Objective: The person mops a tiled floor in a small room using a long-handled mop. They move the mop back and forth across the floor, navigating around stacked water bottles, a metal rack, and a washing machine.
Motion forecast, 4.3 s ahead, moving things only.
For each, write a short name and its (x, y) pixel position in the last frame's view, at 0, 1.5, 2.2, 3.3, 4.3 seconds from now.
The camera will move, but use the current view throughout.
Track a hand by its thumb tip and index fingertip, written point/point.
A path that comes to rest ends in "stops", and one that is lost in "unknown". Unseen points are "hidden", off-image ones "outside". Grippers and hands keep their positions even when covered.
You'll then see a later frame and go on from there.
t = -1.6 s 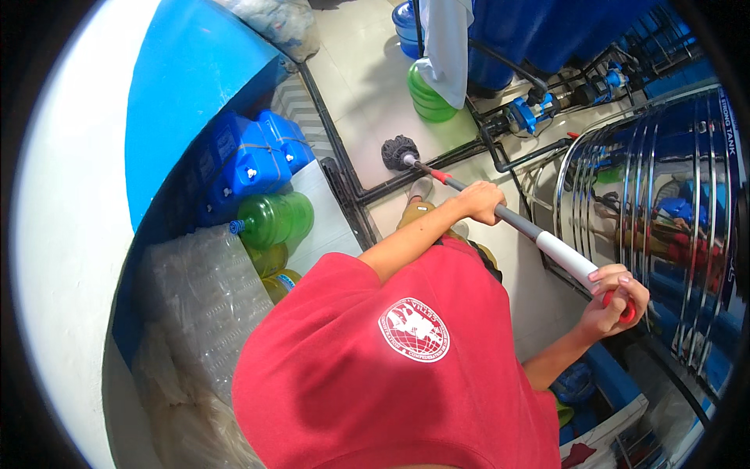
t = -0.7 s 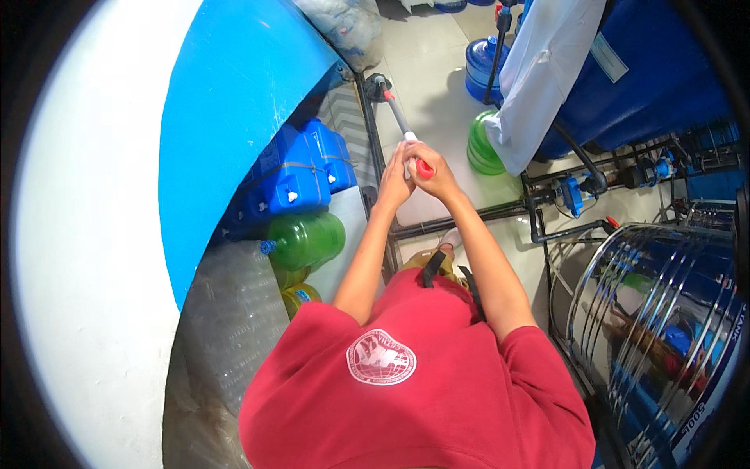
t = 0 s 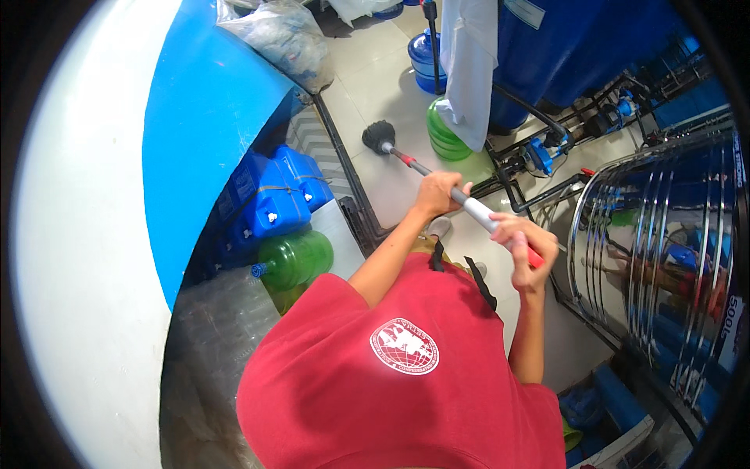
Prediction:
long-handled grey and red mop: (422, 169) (392, 148) (467, 267) (383, 127) (343, 166)
left hand: (467, 189)/(455, 187) (407, 192)/(395, 168) (494, 296)/(484, 291) (403, 193)/(392, 163) (399, 205)/(401, 198)
right hand: (514, 233)/(503, 235) (457, 222)/(459, 201) (520, 393)/(523, 372) (443, 203)/(436, 174) (503, 380)/(512, 331)

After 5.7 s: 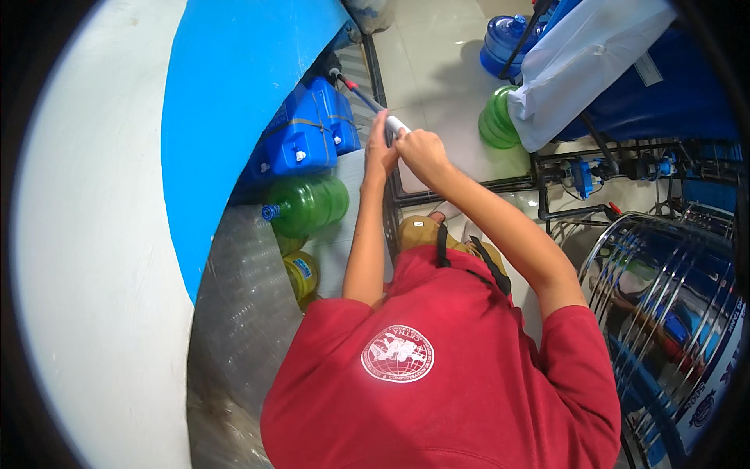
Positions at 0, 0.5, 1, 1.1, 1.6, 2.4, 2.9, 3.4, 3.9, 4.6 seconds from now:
long-handled grey and red mop: (369, 101) (424, 158) (409, 133) (399, 120) (370, 95) (369, 152) (351, 146) (349, 137) (356, 119) (365, 89)
left hand: (399, 138)/(385, 115) (458, 176)/(449, 177) (439, 153)/(431, 148) (426, 146)/(419, 131) (384, 171)/(361, 140) (374, 179)/(373, 183) (367, 165)/(367, 170) (374, 161)/(373, 167) (376, 146)/(376, 150) (401, 116)/(395, 107)
right hand: (408, 151)/(406, 148) (473, 232)/(469, 220) (453, 186)/(453, 174) (438, 165)/(437, 158) (408, 131)/(408, 127) (366, 267)/(362, 247) (351, 258)/(348, 244) (382, 288)/(380, 276) (374, 228)/(371, 217) (409, 164)/(405, 159)

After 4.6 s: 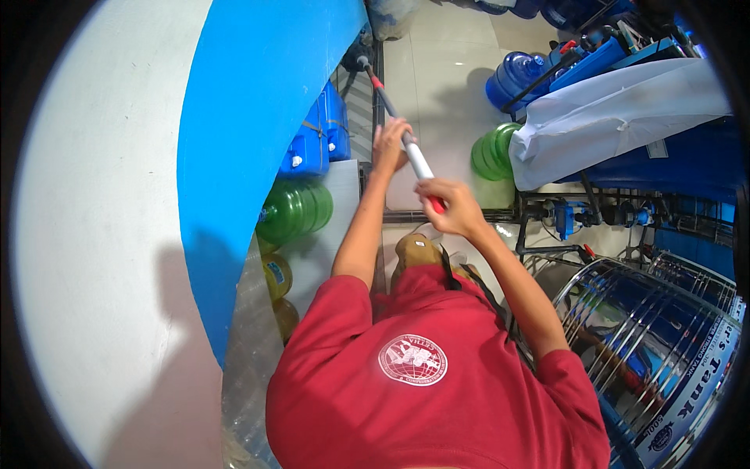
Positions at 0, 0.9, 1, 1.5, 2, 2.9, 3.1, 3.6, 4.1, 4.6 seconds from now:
long-handled grey and red mop: (389, 108) (466, 268) (452, 281) (423, 238) (396, 154) (532, 319) (542, 323) (540, 365) (511, 378) (464, 387)
left hand: (413, 140)/(409, 130) (459, 234)/(450, 237) (448, 239)/(435, 245) (423, 220)/(412, 225) (407, 169)/(399, 167) (538, 303)/(531, 300) (543, 303)/(533, 298) (568, 377)/(575, 370) (533, 372)/(534, 367) (489, 361)/(484, 359)
right hand: (427, 200)/(423, 194) (552, 368)/(546, 368) (506, 392)/(511, 391) (462, 358)/(472, 364) (431, 273)/(436, 277) (598, 431)/(585, 430) (576, 428)/(568, 428) outside/(616, 468) outside outside/(531, 467)

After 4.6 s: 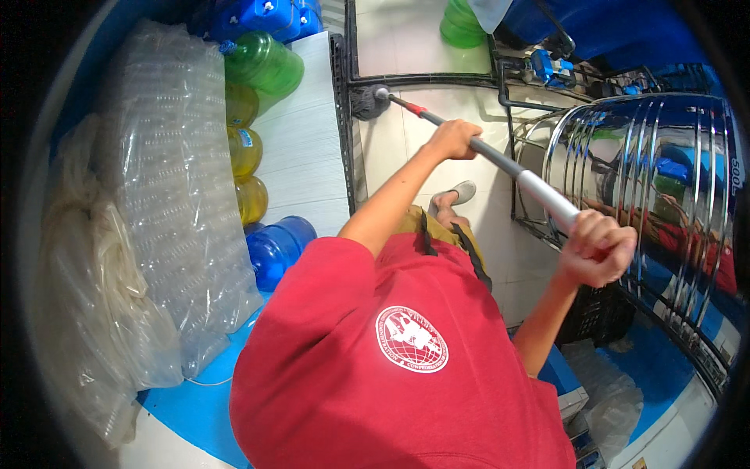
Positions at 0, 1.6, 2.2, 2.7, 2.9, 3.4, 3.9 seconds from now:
long-handled grey and red mop: (437, 121) (530, 205) (452, 289) (429, 313) (447, 355) (501, 348) (486, 400)
left hand: (478, 146)/(470, 143) (550, 178)/(549, 165) (463, 220)/(455, 208) (424, 302)/(419, 291) (429, 312)/(422, 302) (507, 287)/(503, 287) (497, 338)/(494, 339)
right hand: (630, 244)/(605, 246) (662, 272)/(649, 270) (558, 358)/(538, 345) unknown

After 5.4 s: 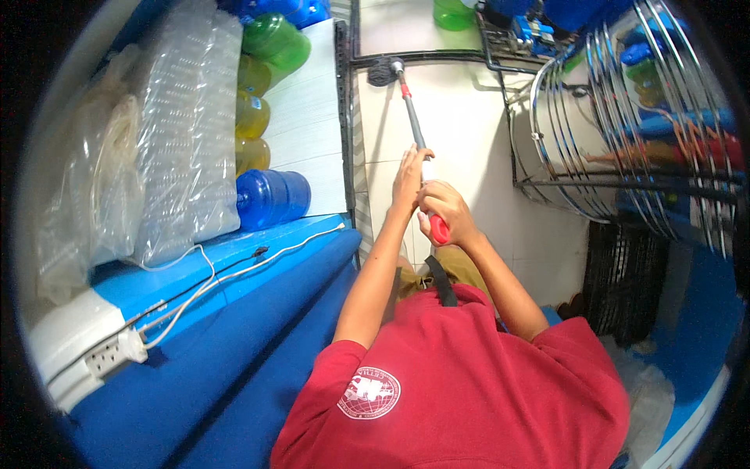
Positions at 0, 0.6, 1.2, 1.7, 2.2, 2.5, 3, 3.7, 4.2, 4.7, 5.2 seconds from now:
long-handled grey and red mop: (414, 120) (398, 166) (459, 344) (471, 361) (496, 297) (484, 202) (484, 204) (524, 362) (539, 288) (499, 182) (511, 160)
left hand: (428, 175)/(430, 157) (413, 173)/(416, 164) (452, 340)/(455, 332) (454, 342)/(458, 337) (477, 281)/(493, 269) (482, 220)/(491, 200) (476, 211)/(484, 210) (498, 358)/(504, 356) (524, 276)/(530, 267) (498, 203)/(500, 175) (496, 173)/(499, 154)
right hand: (423, 218)/(426, 211) (402, 306)/(415, 306) outside outside (524, 449)/(523, 441) (532, 336)/(524, 325) (540, 357)/(530, 351) outside (598, 414)/(591, 402) (590, 288)/(561, 266) (651, 274)/(614, 249)

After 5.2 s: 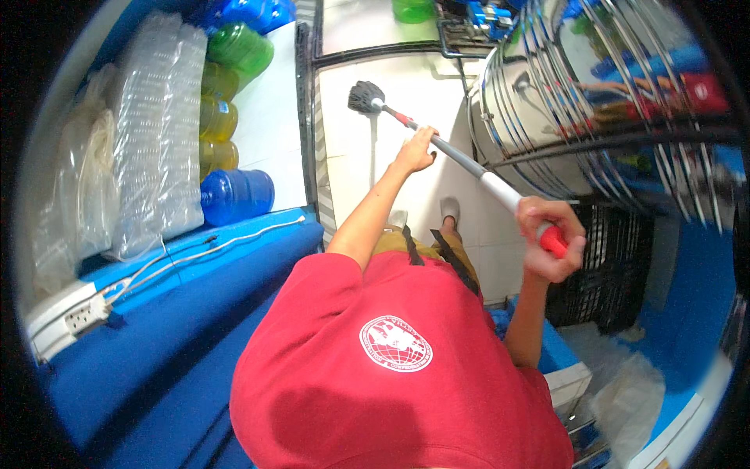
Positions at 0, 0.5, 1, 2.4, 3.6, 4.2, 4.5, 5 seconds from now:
long-handled grey and red mop: (428, 135) (445, 125) (433, 173) (531, 265) (455, 203) (389, 256) (376, 283) (368, 271)
left hand: (434, 154)/(437, 135) (463, 126)/(452, 114) (444, 132)/(437, 126) (492, 208)/(486, 208) (491, 169)/(487, 163) (435, 200)/(427, 203) (418, 233)/(408, 235) (428, 231)/(424, 235)
right hand: (586, 238)/(533, 211) (666, 114)/(601, 117) outside (640, 350)/(629, 346) (642, 248)/(612, 240) (607, 167)/(557, 187) (521, 168)/(475, 202) (549, 196)/(506, 234)

